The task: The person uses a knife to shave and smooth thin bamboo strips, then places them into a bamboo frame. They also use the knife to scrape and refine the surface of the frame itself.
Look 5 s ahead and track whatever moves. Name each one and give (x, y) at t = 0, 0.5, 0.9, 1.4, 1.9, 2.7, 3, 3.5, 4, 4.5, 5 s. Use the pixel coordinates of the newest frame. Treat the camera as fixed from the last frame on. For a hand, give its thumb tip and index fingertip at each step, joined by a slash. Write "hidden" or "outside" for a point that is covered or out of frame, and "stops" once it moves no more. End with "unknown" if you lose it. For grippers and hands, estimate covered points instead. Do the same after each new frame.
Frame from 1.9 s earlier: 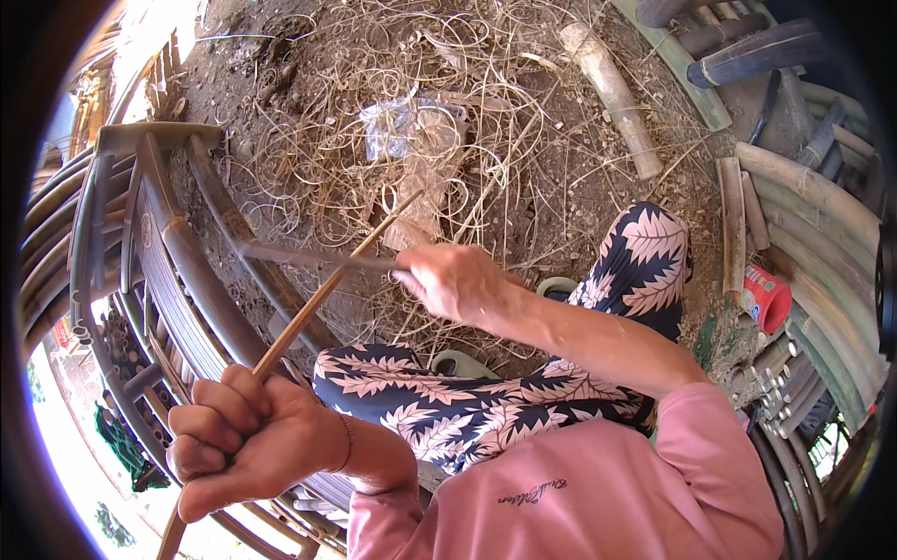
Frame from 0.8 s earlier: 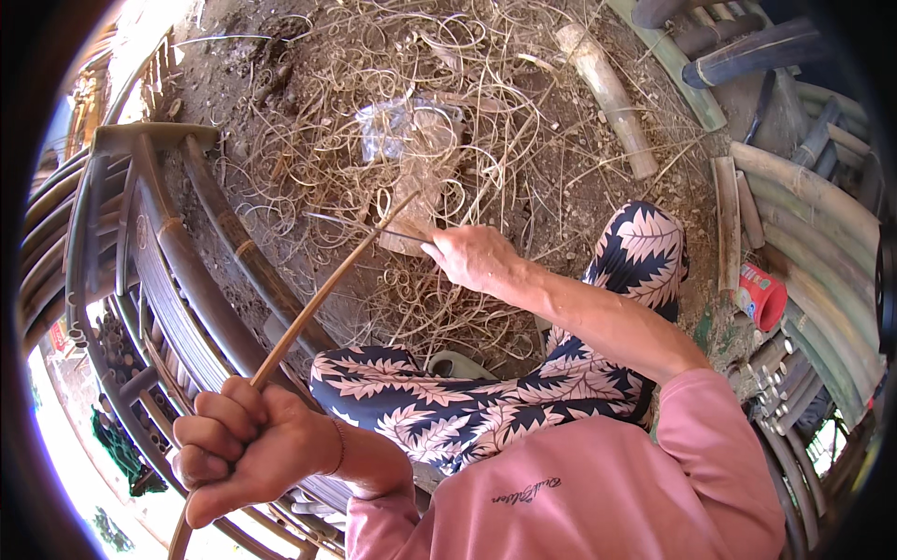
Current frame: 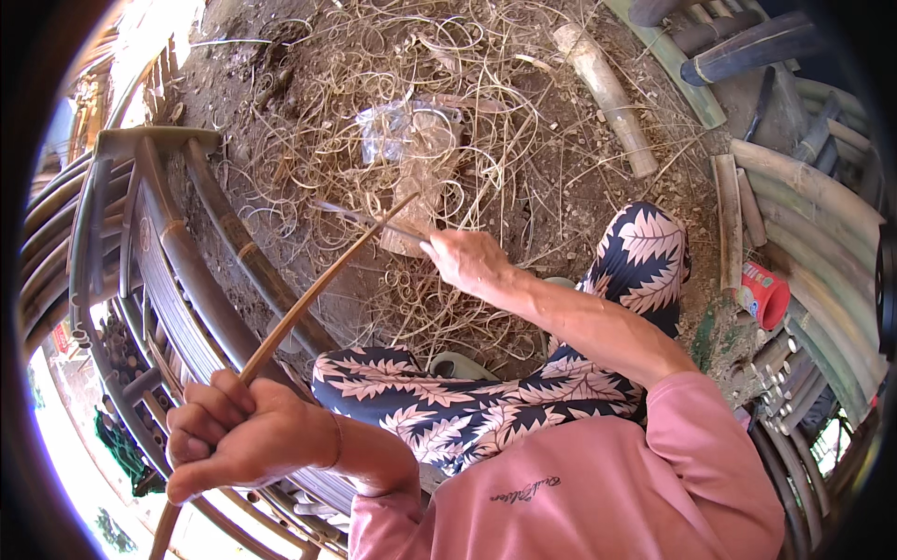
large knife with wooden handle: (392, 227) (391, 230) (410, 200) (458, 340) (301, 372) (312, 458) (347, 487) (322, 485) (360, 510) (342, 499) (252, 433)
thin shaved bamboo strip: (282, 330) (276, 339) (271, 447) (139, 316) (154, 339) (197, 407) (201, 410) (198, 411) (202, 435) (203, 426) (211, 417)
left hand: (169, 504)/(210, 447) (171, 506)/(208, 448) (177, 558)/(199, 545) (92, 282)/(100, 269) (340, 412)/(360, 390) (358, 504)/(355, 475) (362, 509)/(350, 474) (355, 508)/(344, 472) (351, 511)/(362, 518) (354, 515)/(342, 481) (365, 505)/(369, 491)
right hand: (418, 252)/(417, 224) (422, 249)/(417, 226) (442, 231)/(446, 227) (499, 396)/(491, 383) (322, 392)/(327, 383) (344, 484)/(338, 432) (355, 492)/(345, 439) (351, 503)/(333, 449) (377, 514)/(354, 468) (349, 500)/(334, 449) (303, 475)/(298, 415)

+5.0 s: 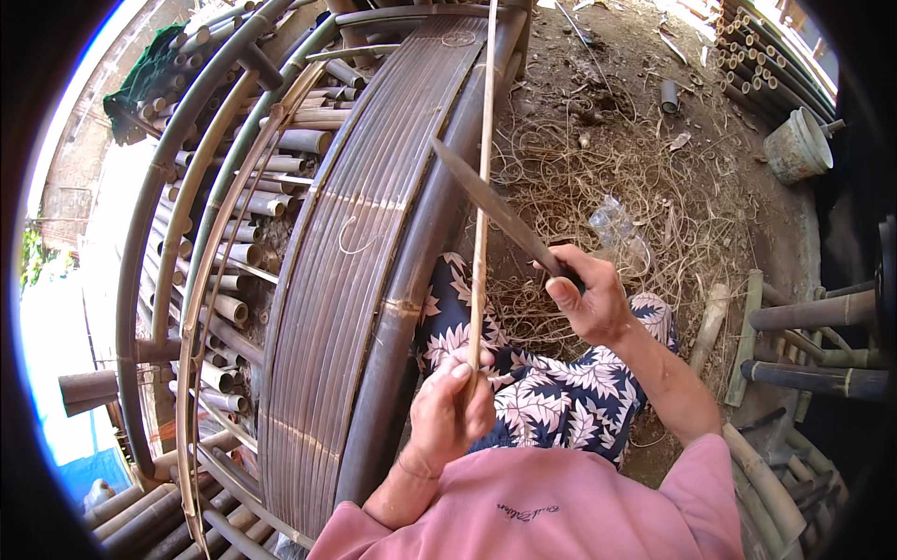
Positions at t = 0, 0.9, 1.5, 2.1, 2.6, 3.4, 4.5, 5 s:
large knife with wooden handle: (514, 227) (506, 364) (506, 368) (519, 330) (509, 355) (508, 355) (549, 211) (455, 263)
thin shaved bamboo strip: (485, 175) (469, 213) (457, 212) (454, 213) (459, 219) (450, 220) (473, 187) (466, 204)
left hand: (465, 367)/(486, 360) (484, 381)/(485, 369) (486, 383)/(487, 373) (490, 375)/(480, 377) (486, 370)/(478, 371) (474, 363)/(461, 368) (456, 374)/(472, 352) (458, 375)/(463, 348)
right hand: (548, 290)/(548, 265) (525, 383)/(551, 352) (525, 389)/(547, 356) (533, 372)/(546, 362) (529, 368)/(553, 338) (524, 375)/(549, 348) (538, 238)/(530, 239) (486, 285)/(502, 284)

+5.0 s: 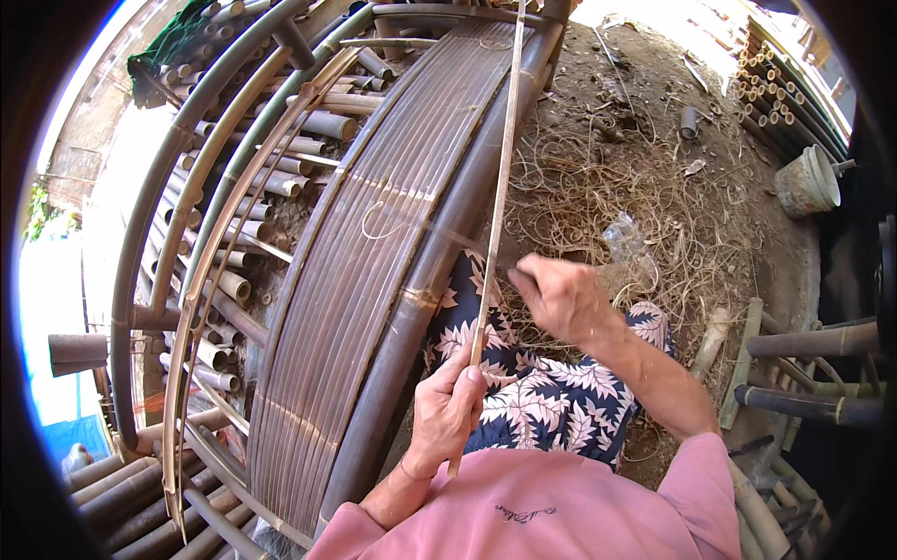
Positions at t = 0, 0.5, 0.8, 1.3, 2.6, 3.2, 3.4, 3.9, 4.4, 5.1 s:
large knife with wooden handle: (484, 253) (579, 168) (449, 129) (348, 150) (685, 189) (657, 229) (635, 253) (641, 328) (590, 280) (575, 277)
thin shaved bamboo strip: (502, 196) (415, 189) (374, 194) (295, 222) (565, 247) (520, 268) (558, 261) (645, 244) (607, 246) (594, 252)
left hand: (479, 365)/(483, 338) (323, 435)/(333, 435) (238, 499)/(240, 502) (233, 549)/(230, 554) (268, 446)/(261, 450) (493, 398)/(469, 330) (426, 316)/(477, 278) (664, 198)/(628, 217) (636, 207)/(626, 227) (634, 191)/(622, 231)
right hand: (513, 277)/(527, 279) (548, 170)/(551, 168) (438, 99)/(440, 123) (328, 148)/(330, 157) (681, 171)/(658, 171) (657, 214)/(650, 221) (636, 235)/(628, 243) (636, 335)/(626, 336) (590, 296)/(590, 308) (591, 300)/(589, 312)

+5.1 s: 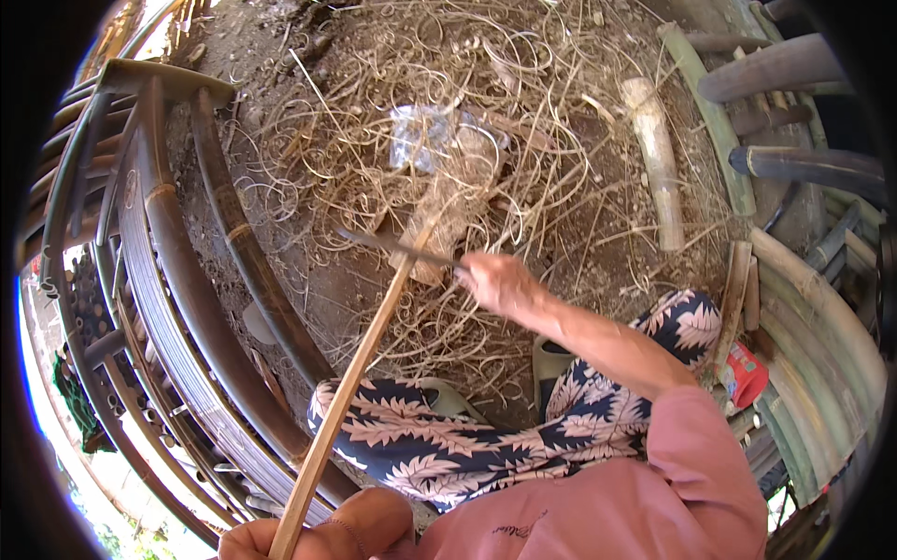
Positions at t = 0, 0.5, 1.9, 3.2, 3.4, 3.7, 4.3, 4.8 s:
large knife with wooden handle: (425, 256) (457, 223) hidden hidden hidden hidden hidden hidden
thin shaved bamboo strip: (341, 399) (337, 407) (233, 424) (239, 412) (243, 417) (252, 470) (347, 501) (355, 493)
left hand: outside outside outside (234, 510)/(226, 495) (247, 518)/(245, 502) outside outside outside
right hand: (465, 261)/(479, 267) (485, 253)/(494, 259) (131, 390)/(129, 380) (166, 443)/(155, 441) (209, 467)/(188, 454) (234, 483)/(215, 464) (251, 487)/(236, 488) (221, 486)/(216, 495)

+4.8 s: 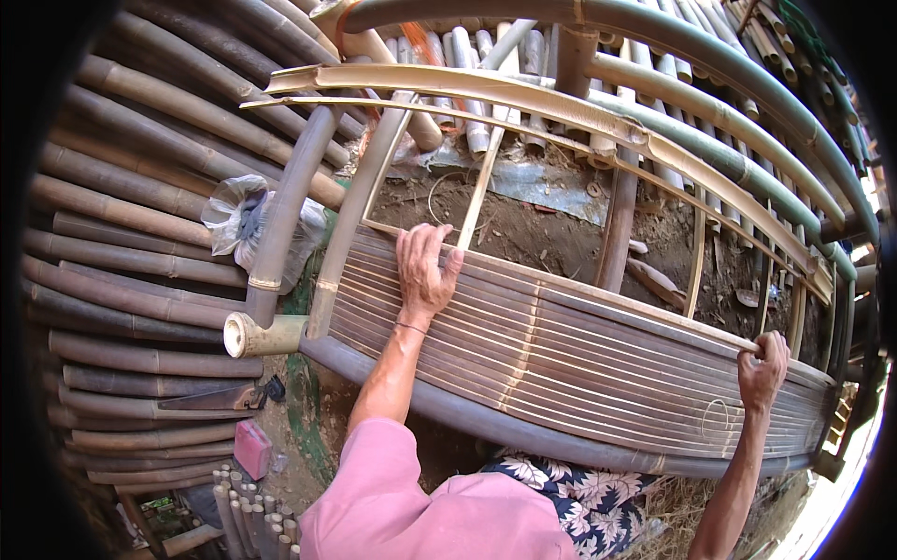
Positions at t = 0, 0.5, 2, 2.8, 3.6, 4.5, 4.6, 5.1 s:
large knife with wooden handle: hidden hidden hidden (596, 528) (625, 550) (732, 544) (720, 534) outside
thin shaved bamboo strip: (568, 284) (572, 283) (696, 343) (746, 306) (746, 306) hidden hidden hidden
rough bamboo strip with node: (591, 153) (591, 153) (591, 153) (591, 153) (684, 187) (753, 516) (751, 506) outside
left hand: (464, 251)/(448, 226) (444, 260)/(427, 224) (500, 268)/(498, 255) (636, 300)/(652, 266) (638, 166)/(635, 152) unknown
right hand: (752, 347)/(760, 346) (714, 339)/(732, 314) (719, 313)/(718, 331) (597, 529)/(600, 537) (608, 546)/(612, 545) (692, 554)/(704, 555) (676, 542)/(689, 544) outside

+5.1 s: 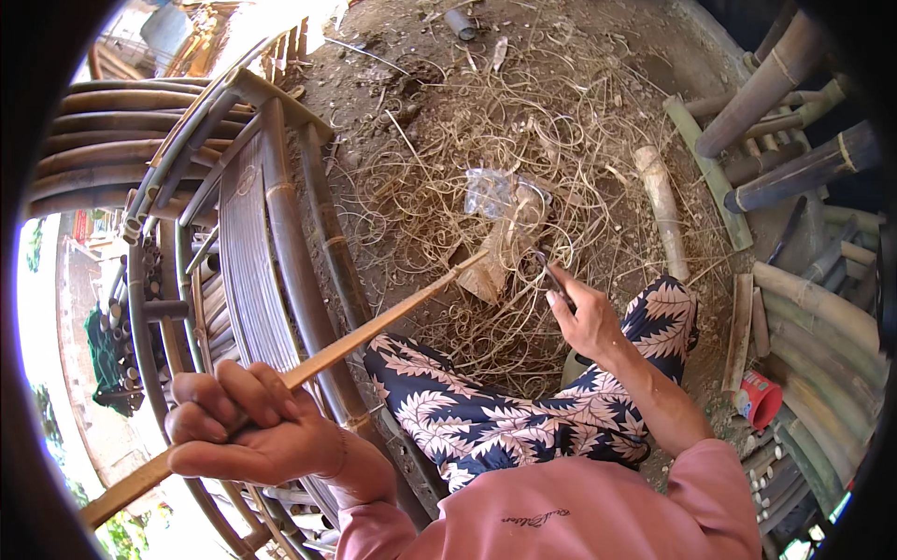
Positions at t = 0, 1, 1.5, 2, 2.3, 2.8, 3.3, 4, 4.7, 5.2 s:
large knife with wooden handle: (556, 283) (406, 313) (480, 288) hidden hidden hidden hidden hidden hidden hidden
rough bamboo strip with node: (301, 372) (354, 382) (141, 511) hidden outside hidden hidden hidden hidden hidden
left hand: (172, 466)/(218, 421) (236, 523)/(282, 464) unknown
right hand: (548, 293)/(550, 265) (450, 327)/(460, 325) (491, 300)/(497, 302) unknown

